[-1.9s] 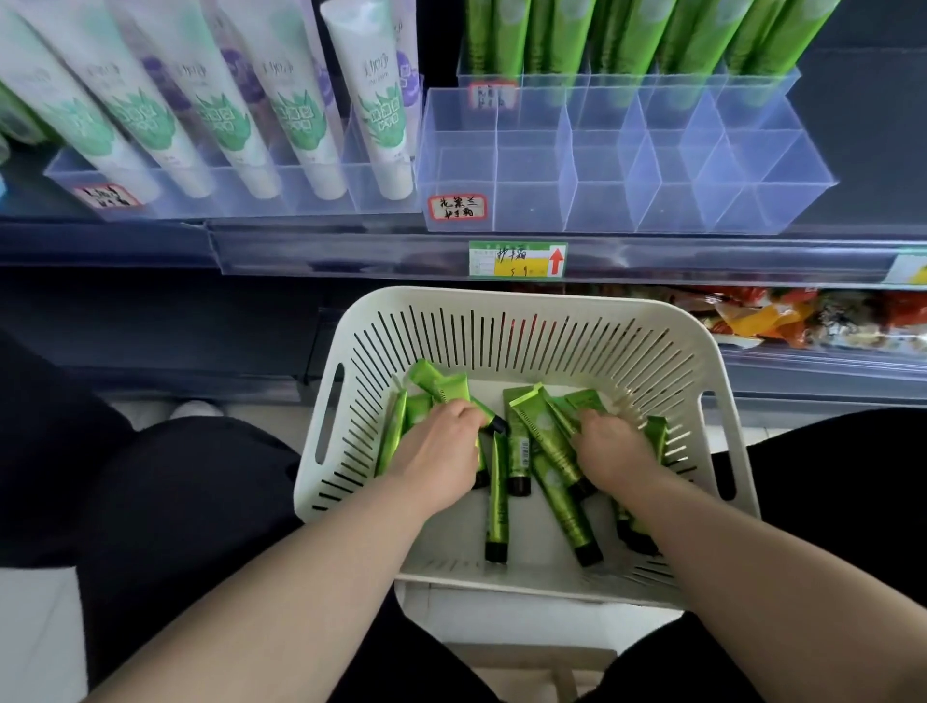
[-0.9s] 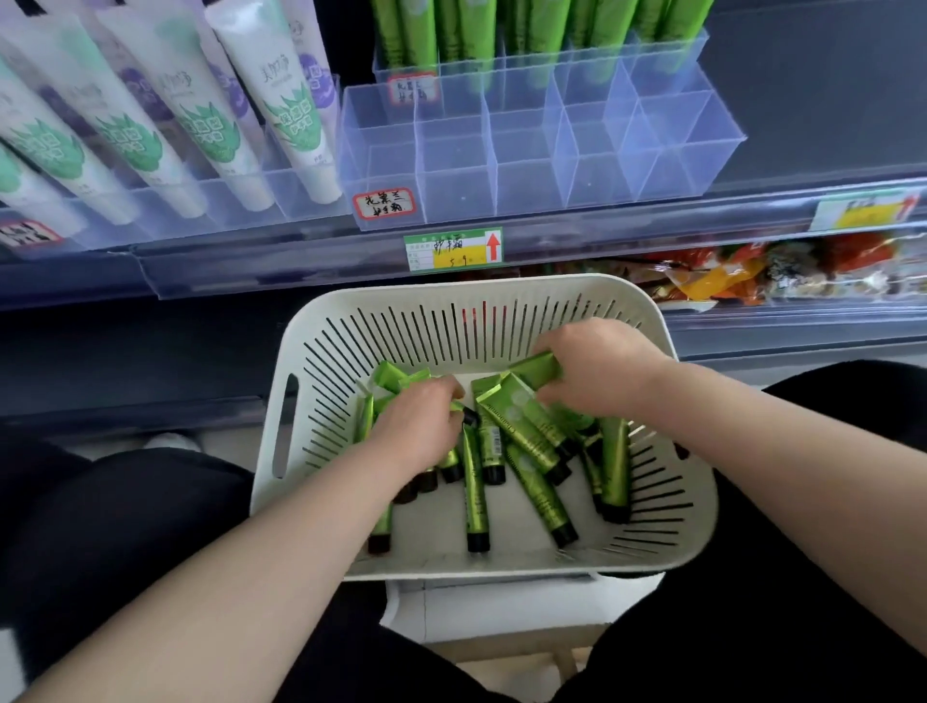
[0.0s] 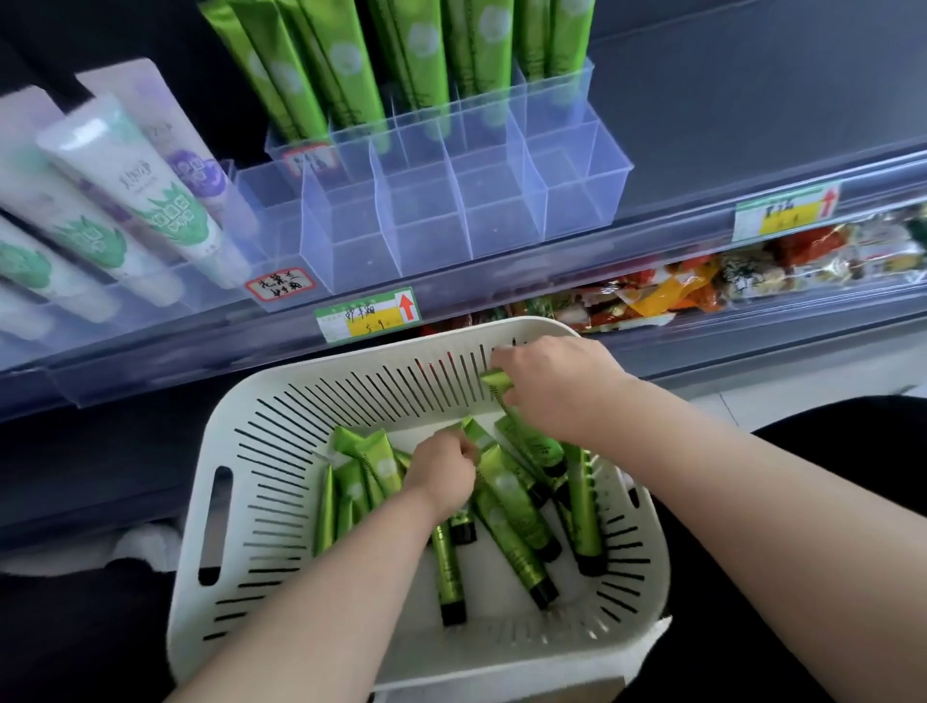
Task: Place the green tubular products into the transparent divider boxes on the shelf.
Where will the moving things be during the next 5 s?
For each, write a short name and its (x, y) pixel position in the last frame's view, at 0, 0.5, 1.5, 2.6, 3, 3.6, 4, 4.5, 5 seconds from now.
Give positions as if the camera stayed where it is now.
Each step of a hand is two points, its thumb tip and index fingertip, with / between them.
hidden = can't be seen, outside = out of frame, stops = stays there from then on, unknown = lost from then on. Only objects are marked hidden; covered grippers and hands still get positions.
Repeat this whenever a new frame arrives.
green tube with black cap: (530, 425) (518, 313) outside (578, 60) stops
green tube with black cap: (501, 459) (443, 381) (542, 36) (529, 59) stops
green tube with black cap: hidden hidden hidden hidden (474, 536) (474, 536) (491, 544) (465, 487) (481, 478)
left hand: (463, 455)/(477, 459) (378, 284)/(386, 299) outside (397, 207)/(434, 187) (399, 428)/(415, 423) (422, 465)/(439, 454) (400, 474)/(412, 467) (413, 486)/(431, 479) (402, 489)/(431, 473)
right hand: (512, 373)/(492, 354) (517, 241)/(514, 202) outside (502, 216)/(479, 198) (520, 422)/(503, 404) (529, 450)/(493, 436) (486, 507)/(480, 472) (493, 468)/(486, 457) (486, 459)/(476, 460)

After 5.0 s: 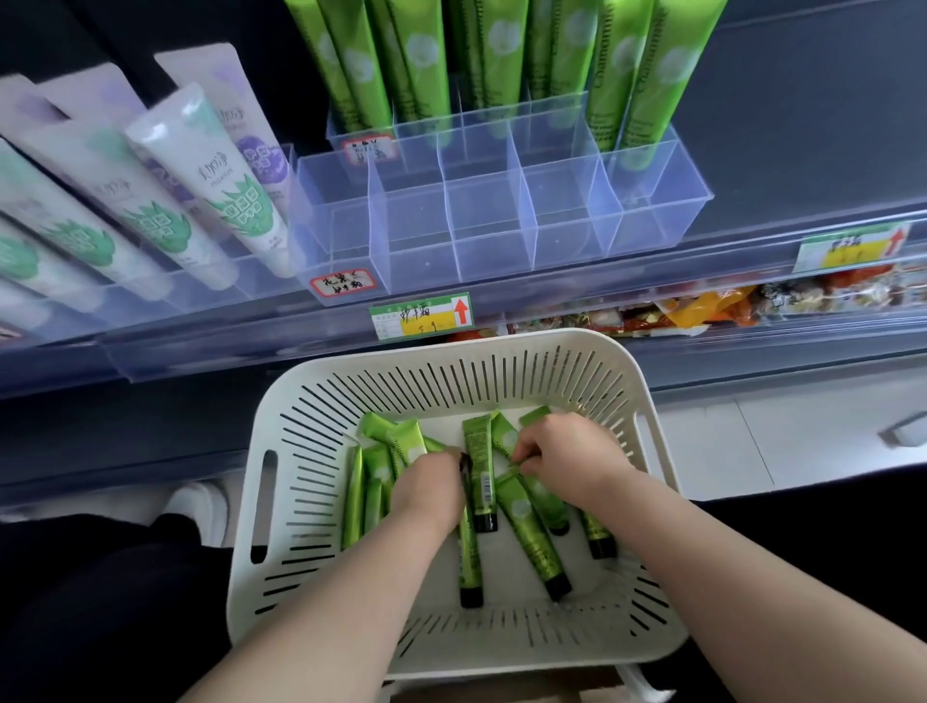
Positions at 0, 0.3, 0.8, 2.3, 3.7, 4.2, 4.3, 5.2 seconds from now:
green tube with black cap: (469, 544) (468, 551) (477, 477) (544, 57) (522, 132) stops
green tube with black cap: (542, 496) (542, 503) (557, 482) outside (554, 137) stops
green tube with black cap: (504, 435) (504, 435) (504, 435) (504, 435) (504, 435) (503, 438) (503, 437) (530, 436)
left hand: (433, 478)/(459, 464) (442, 475)/(456, 472) (463, 433)/(469, 430) outside (419, 407)/(450, 392) (392, 479)/(422, 460) (395, 478)/(421, 462) (499, 454)/(483, 430)
right hand: (521, 460)/(511, 460) (531, 463)/(519, 468) (531, 404)/(517, 400) outside (540, 397)/(505, 380) (538, 484)/(506, 436) (537, 479)/(509, 422) (549, 415)/(537, 383)

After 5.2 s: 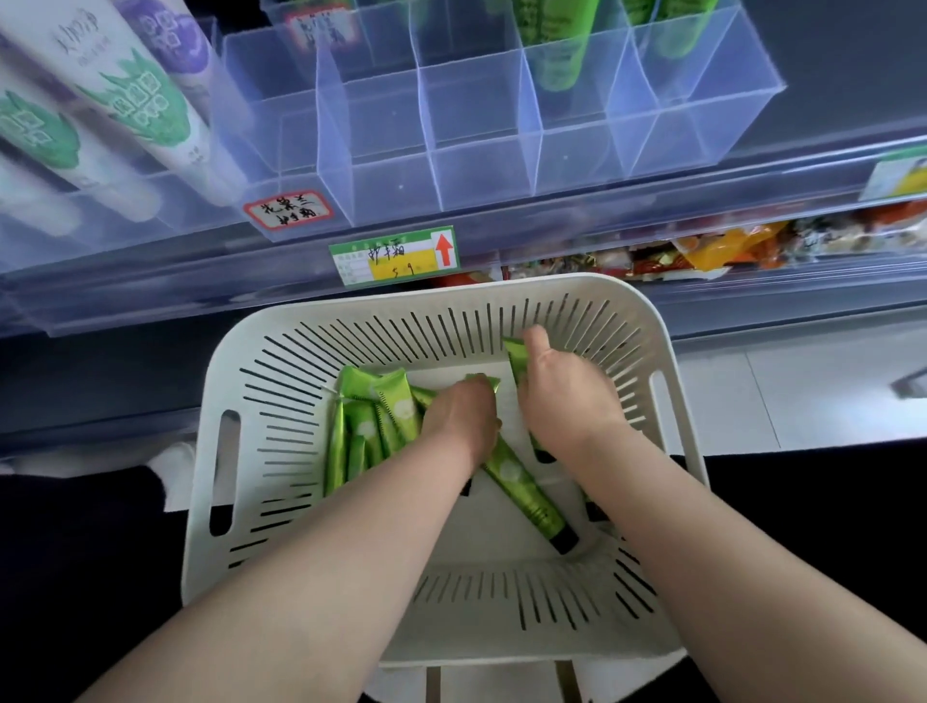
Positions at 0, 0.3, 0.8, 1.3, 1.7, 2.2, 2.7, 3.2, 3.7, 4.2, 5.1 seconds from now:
green tube with black cap: (478, 428) (499, 406) (455, 445) (424, 333) outside outside outside stops
green tube with black cap: (524, 394) (532, 408) (518, 405) (546, 309) outside outside outside outside stops
green tube with black cap: (401, 407) (401, 407) (401, 407) (401, 407) (401, 407) (401, 407) (401, 407) (401, 407) (401, 407) (401, 407) (415, 431)
green tube with black cap: (527, 496) (527, 496) (527, 496) (527, 496) (527, 496) (527, 496) (527, 496) (527, 496) (527, 496) (527, 496) (501, 436)
left hand: (490, 411)/(473, 385) (497, 418)/(482, 387) (454, 414)/(448, 414) (385, 289)/(389, 253) outside outside outside (335, 53)/outside (371, 269)/(415, 227) (404, 462)/(421, 426) (414, 407)/(391, 392)
right hand: (547, 371)/(534, 335) (542, 375)/(537, 352) (538, 373)/(525, 348) (575, 255)/(567, 211) outside outside outside outside (508, 236)/(468, 202) (525, 459)/(494, 426) (497, 391)/(489, 367)

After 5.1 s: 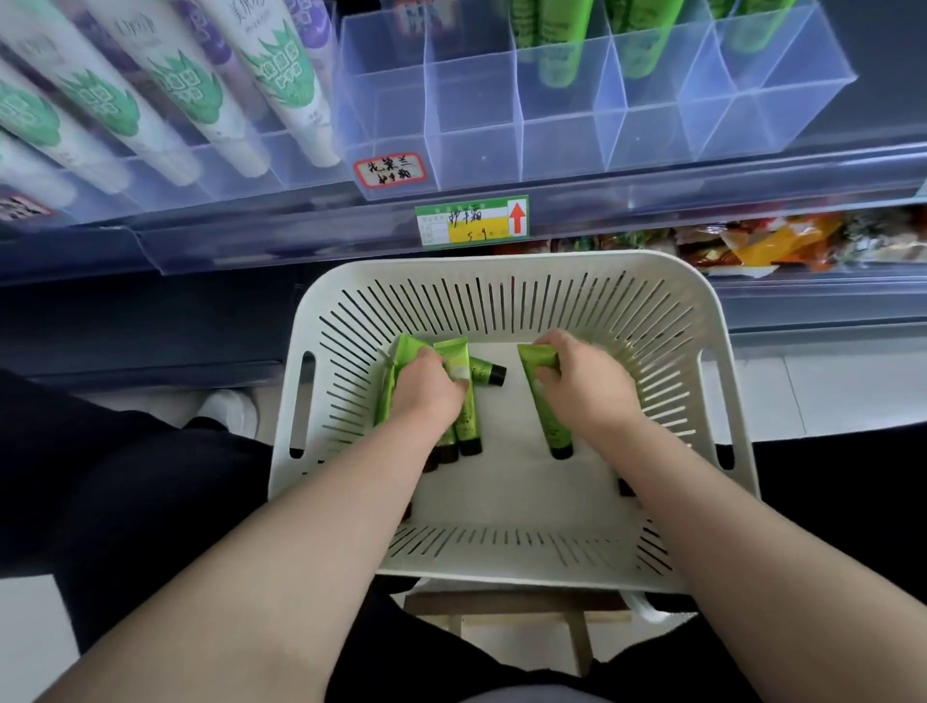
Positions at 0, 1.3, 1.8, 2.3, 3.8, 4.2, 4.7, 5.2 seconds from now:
green tube with black cap: (461, 396) (466, 216) outside outside outside stops
green tube with black cap: (547, 400) (590, 216) outside outside outside stops
green tube with black cap: (601, 393) (601, 393) (601, 393) (601, 393) (601, 393) (593, 378) (564, 379) (529, 415)
left hand: (462, 373)/(440, 359) (473, 170)/(457, 132) outside outside (431, 209)/(468, 206) (448, 374)/(464, 359) (418, 378)/(430, 360) (395, 418)/(414, 403)
right hand: (545, 361)/(538, 339) (606, 158)/(587, 107) outside outside (563, 107)/(532, 69) (593, 380)/(568, 366) (581, 393)/(567, 355) (510, 395)/(521, 391)

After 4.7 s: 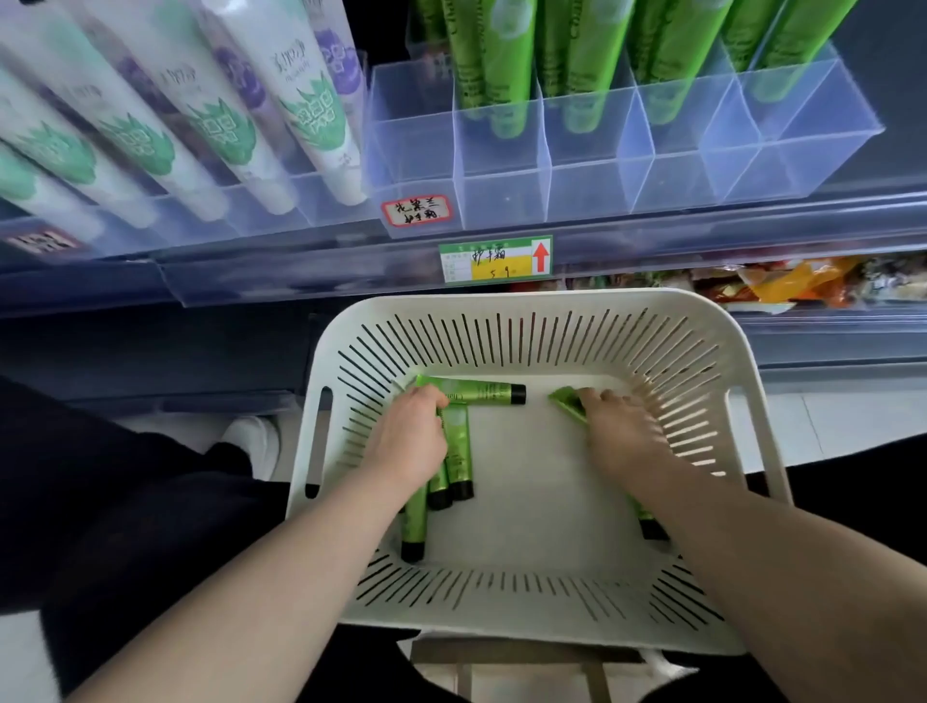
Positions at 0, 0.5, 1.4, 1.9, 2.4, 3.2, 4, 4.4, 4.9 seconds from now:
green tube with black cap: (414, 515) (415, 511) (427, 509) (479, 450) (383, 11) (390, 10) (374, 31) stops
green tube with black cap: (579, 413) (545, 451) (535, 465) (552, 416) (542, 98) outside (421, 50) stops
green tube with black cap: (647, 515) (647, 515) (647, 515) (647, 515) (647, 515) (647, 515) (647, 515) (647, 515) (646, 480)
left hand: (434, 412)/(446, 393) (408, 452)/(428, 437) (418, 453)/(423, 438) (486, 412)/(484, 398) outside outside (217, 55)/(309, 31) (335, 224)/(397, 231) (440, 457)/(479, 444)
right hand: (598, 429)/(583, 390) (527, 431)/(538, 426) (522, 445)/(511, 426) (550, 366)/(544, 366) outside outside outside (476, 144)/(462, 125) (613, 477)/(611, 435)

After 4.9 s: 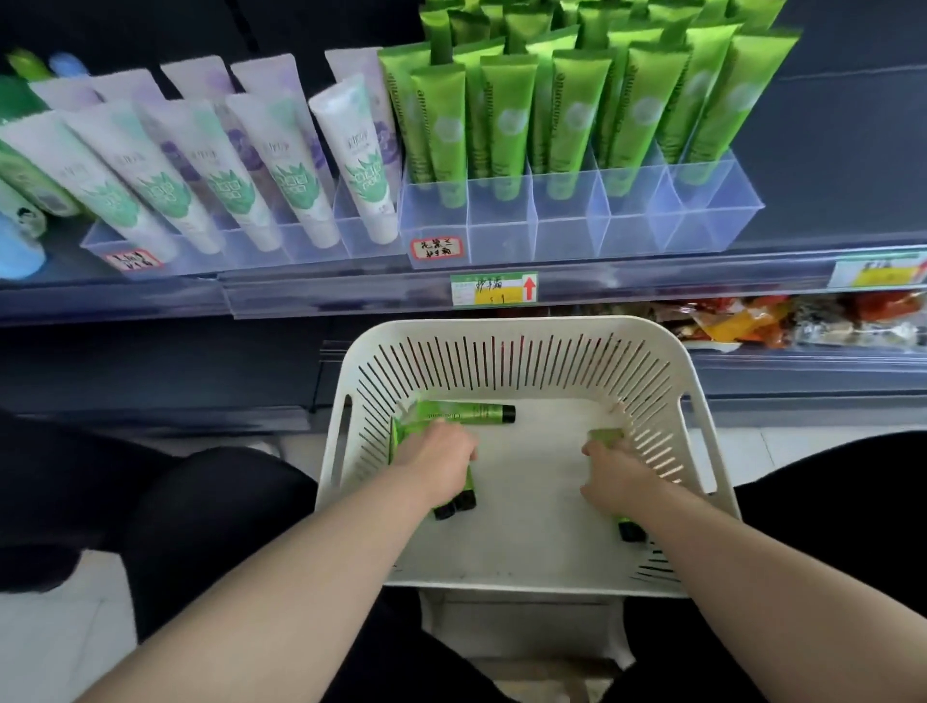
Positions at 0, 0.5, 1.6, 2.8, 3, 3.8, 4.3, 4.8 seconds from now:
green tube with black cap: (463, 413) (463, 413) (496, 437) (604, 252) (671, 178) (650, 149) stops
green tube with black cap: (617, 481) (582, 454) (558, 482) (712, 203) (748, 117) (740, 101) (728, 164) (728, 164)
left hand: (440, 458)/(474, 451) (441, 480)/(466, 472) (470, 451)/(467, 429) (612, 185)/(614, 182) (699, 82)/(696, 62) (647, 82)/(678, 51) (560, 190)/(602, 176) (421, 445)/(441, 423)
right hand: (591, 484)/(589, 450) (585, 466)/(584, 429) (541, 439)/(543, 429) (789, 138)/(784, 100) (843, 27)/outside (752, 140)/(751, 89) (650, 275)/(634, 236) (531, 476)/(516, 458)

